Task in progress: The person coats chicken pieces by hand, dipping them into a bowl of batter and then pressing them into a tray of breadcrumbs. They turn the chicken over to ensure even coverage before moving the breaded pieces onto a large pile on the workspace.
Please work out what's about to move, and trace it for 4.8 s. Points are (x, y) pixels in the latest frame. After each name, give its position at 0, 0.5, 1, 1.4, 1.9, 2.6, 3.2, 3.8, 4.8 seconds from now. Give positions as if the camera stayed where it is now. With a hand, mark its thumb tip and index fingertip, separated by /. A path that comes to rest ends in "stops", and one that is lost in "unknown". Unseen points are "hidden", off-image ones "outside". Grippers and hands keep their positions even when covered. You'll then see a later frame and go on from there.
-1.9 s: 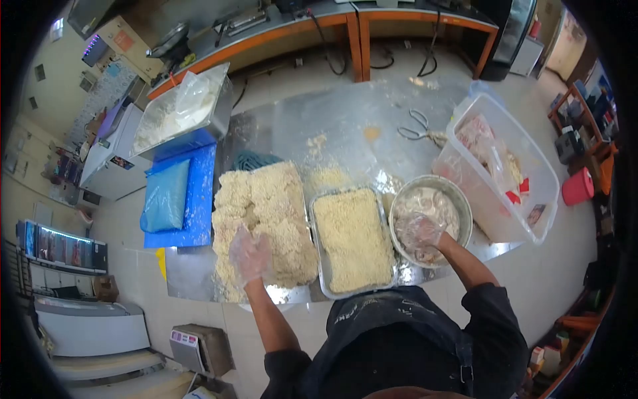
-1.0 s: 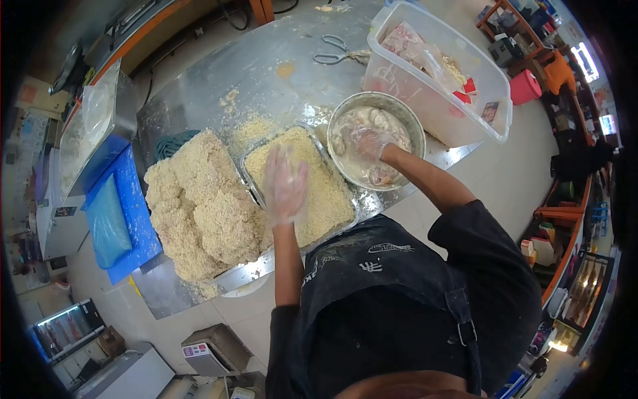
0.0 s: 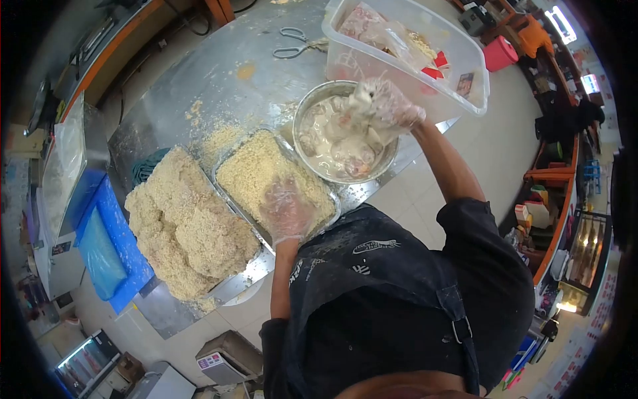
small coated chicken piece: (367, 112) (333, 130) (349, 110) (361, 120) (282, 137) (279, 164) (278, 183) hidden (278, 206)
left hand: (311, 203)/(288, 178) (318, 208)/(292, 183) (287, 184)/(280, 176) (271, 185)/(250, 174) (308, 207)/(260, 197) (281, 181)/(242, 183) (300, 209)/(268, 200) (307, 192)/(281, 177) (302, 207)/(277, 224)
right hand: (365, 115)/(352, 100) (329, 138)/(326, 130) (344, 117)/(338, 102) (362, 127)/(356, 111) (283, 129)/(269, 123) (360, 152)/(351, 137) (363, 158)/(354, 145) stops

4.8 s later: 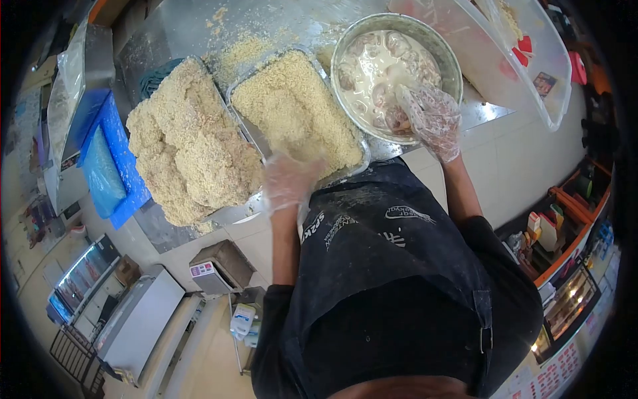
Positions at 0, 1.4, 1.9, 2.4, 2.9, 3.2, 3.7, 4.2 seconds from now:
small coated chicken piece: (295, 145) hidden (303, 112) (269, 106) (276, 118) (241, 126) (165, 212) (163, 188)
left hand: (323, 153)/(291, 163) (351, 154)/(342, 154) (325, 117)/(299, 91) (297, 95)/(268, 78) (278, 123)/(278, 101) (247, 137)/(235, 109) (168, 218)/(153, 200) (169, 215)/(150, 210)
right hand: (413, 113)/(408, 96) (409, 114)/(410, 95) (411, 114)/(408, 97) (413, 112)/(410, 95) (411, 116)/(411, 99) (416, 111)/(415, 95) (420, 103)/(412, 88) (401, 83)/(394, 67)

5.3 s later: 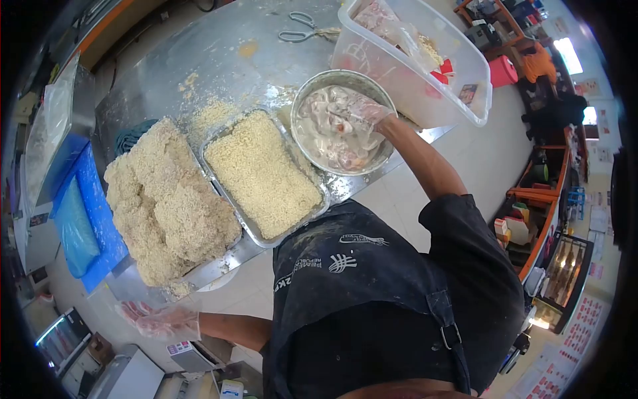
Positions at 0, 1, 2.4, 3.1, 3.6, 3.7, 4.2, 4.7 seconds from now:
battered chicken piece: (342, 120) (352, 113) (362, 120) (288, 107) (279, 148) (280, 150) hidden hidden
left hand: (138, 327)/(121, 308) (171, 288)/(149, 247) (248, 150)/(237, 149) (294, 205)/(275, 182) (275, 181)/(254, 177) (284, 177)/(264, 170) (361, 183)/(354, 165) (365, 149)/(364, 130)
right hand: (342, 110)/(334, 100) (355, 117)/(343, 105) (368, 136)/(362, 112) (315, 136)/(295, 100) (298, 154)/(283, 143) (317, 135)/(305, 120) (346, 138)/(339, 123) (346, 136)/(338, 122)

